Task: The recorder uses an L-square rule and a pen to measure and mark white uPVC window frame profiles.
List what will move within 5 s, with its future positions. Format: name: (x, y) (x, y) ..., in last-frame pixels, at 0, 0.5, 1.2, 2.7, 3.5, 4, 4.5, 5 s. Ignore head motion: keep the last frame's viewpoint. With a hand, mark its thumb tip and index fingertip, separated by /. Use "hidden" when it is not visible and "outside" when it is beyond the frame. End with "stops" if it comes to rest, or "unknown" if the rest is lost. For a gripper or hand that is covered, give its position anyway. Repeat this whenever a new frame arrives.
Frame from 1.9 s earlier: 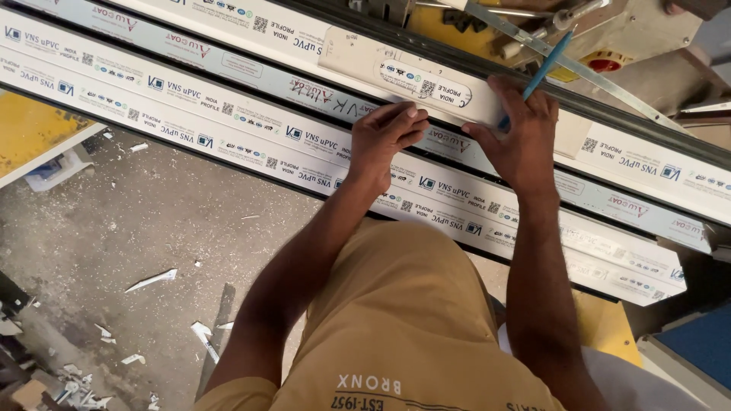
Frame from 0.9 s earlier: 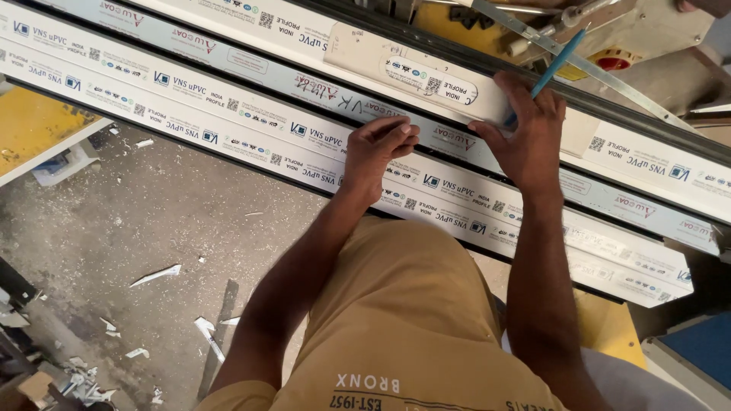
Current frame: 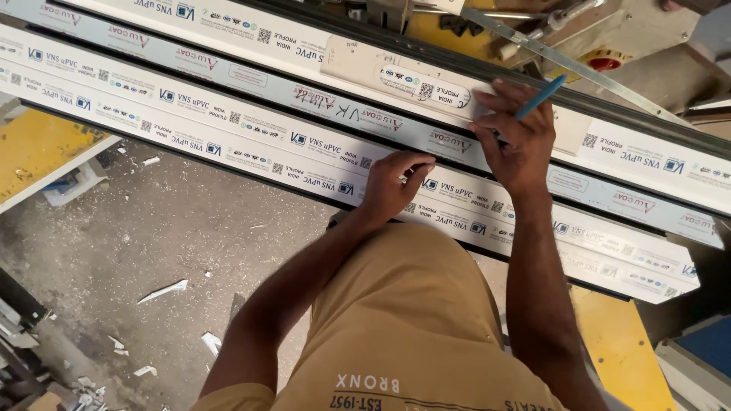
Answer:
white template plate with oval slot: (456, 97) (476, 158) (493, 82) (448, 74) (442, 79) stops
blue pen: (532, 104) (534, 187) (637, 206) (577, 45) (583, 63) (582, 65) (600, 68) (600, 70)
left hand: (430, 166)/(430, 159) (454, 184)/(458, 139) (453, 142)/(457, 127) (449, 55)/(452, 49) (453, 62)/(452, 60) (473, 69)/(472, 64) stops
right hand: (469, 126)/(480, 127) (484, 178)/(494, 174) (540, 186)/(562, 174) (525, 76)/(522, 68) (529, 88)/(529, 81) (528, 86)/(527, 79) (544, 93)/(541, 82) (554, 91)/(545, 85)

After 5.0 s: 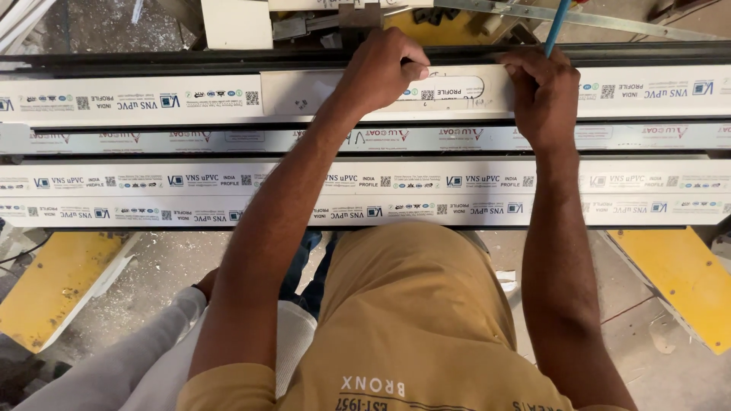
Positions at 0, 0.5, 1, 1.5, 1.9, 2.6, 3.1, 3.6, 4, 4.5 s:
blue pen: (555, 27) (559, 29) (558, 30) (557, 31) (557, 32) (547, 43) (546, 44) (556, 28) (554, 41) (521, 87)
left hand: (429, 69)/(427, 67) (426, 70)/(424, 68) (427, 70)/(425, 68) (425, 73)/(424, 71) (425, 76)/(421, 72) (414, 87)/(413, 73) (417, 86)/(420, 68) (417, 87)/(421, 70) (419, 85)/(423, 68) (423, 85)/(426, 66)
right hand: (515, 63)/(504, 61) (518, 65)/(508, 61) (513, 67)/(503, 65) (511, 69)/(504, 72) (511, 70)/(505, 75) (510, 73)/(504, 74) (509, 71)/(503, 71) (513, 71)/(507, 70) (516, 72)/(509, 68) (457, 123)/(476, 88)

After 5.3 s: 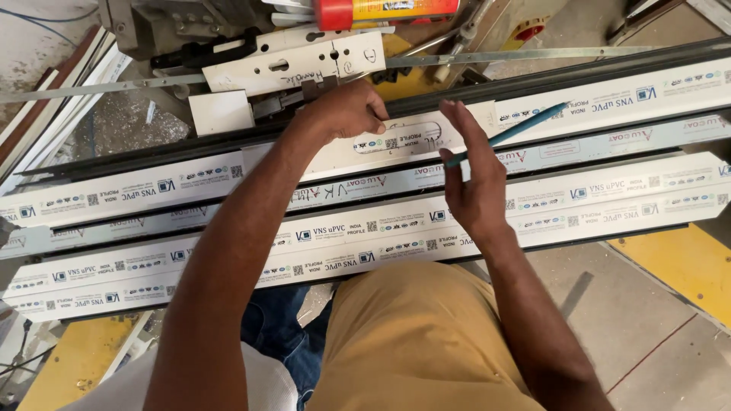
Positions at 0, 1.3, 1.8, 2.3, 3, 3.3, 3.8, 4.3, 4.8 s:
white template plate with oval slot: (370, 144) (376, 151) (374, 151) (374, 158) (374, 152) stops
blue pen: (508, 134) (480, 142) (469, 144) (446, 171) (430, 167) stops
left hand: (385, 131)/(386, 120) (390, 134)/(389, 127) (382, 138)/(388, 131) (381, 143)/(383, 136) (381, 137)/(381, 130) stops
right hand: (440, 154)/(457, 105) (467, 172)/(452, 147) (455, 165)/(443, 149) (438, 183)/(431, 162) (421, 165)/(427, 156) (419, 164)/(423, 153) stops

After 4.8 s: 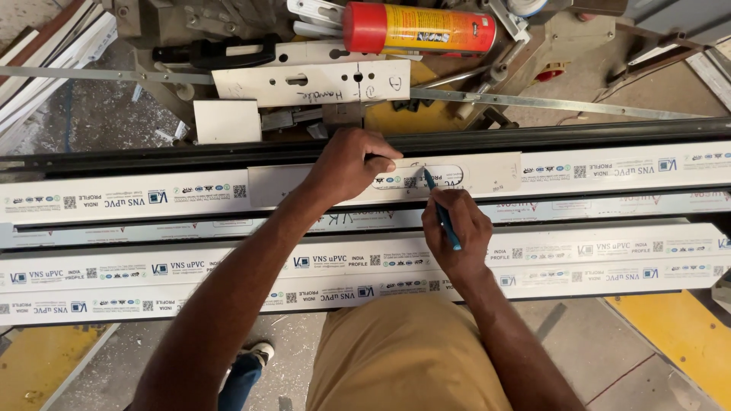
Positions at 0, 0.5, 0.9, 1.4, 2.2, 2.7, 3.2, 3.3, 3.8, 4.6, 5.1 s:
blue pen: (442, 209) (445, 208) (451, 208) (464, 207) (475, 209) (496, 181) stops
right hand: (432, 201)/(437, 193) (437, 200)/(442, 191) (441, 198)/(446, 191) (450, 196)/(456, 190) (470, 197)/(476, 193) (486, 176)/(481, 160) (458, 201)/(476, 159) (459, 201)/(476, 159) stops

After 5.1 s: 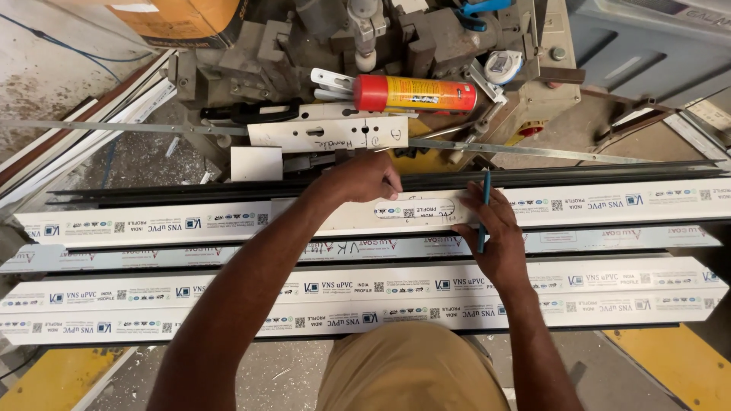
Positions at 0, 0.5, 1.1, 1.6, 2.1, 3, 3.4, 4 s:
blue pen: (484, 210) (477, 230) (445, 229) (455, 225) (465, 227) (472, 225) (464, 227) (476, 222)
right hand: (452, 228)/(461, 197) (455, 231)/(457, 209) (434, 224)/(439, 215) (441, 220)/(445, 212) (449, 220)/(454, 213) (454, 214)/(458, 209) (451, 216)/(454, 212) (460, 213)/(462, 208)

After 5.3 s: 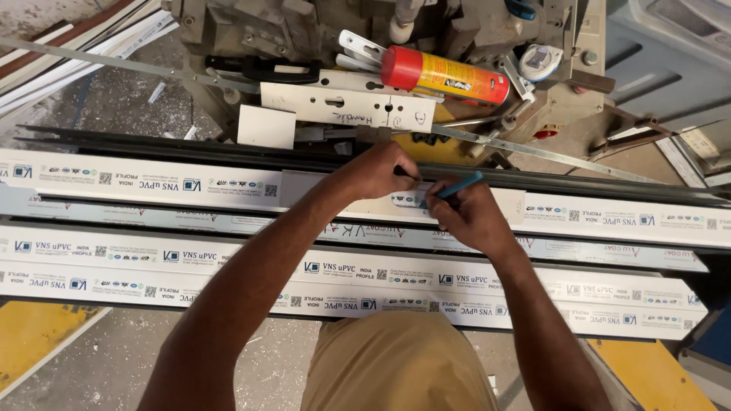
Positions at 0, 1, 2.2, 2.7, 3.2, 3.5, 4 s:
blue pen: (453, 190) (437, 190) (420, 222) (427, 219) (422, 226) stops
right hand: (431, 205)/(430, 203) (413, 198)/(409, 196) (403, 213)/(403, 200) (404, 216)/(403, 207) (404, 215)/(406, 203) (406, 215)/(407, 203) (411, 212)/(413, 204)

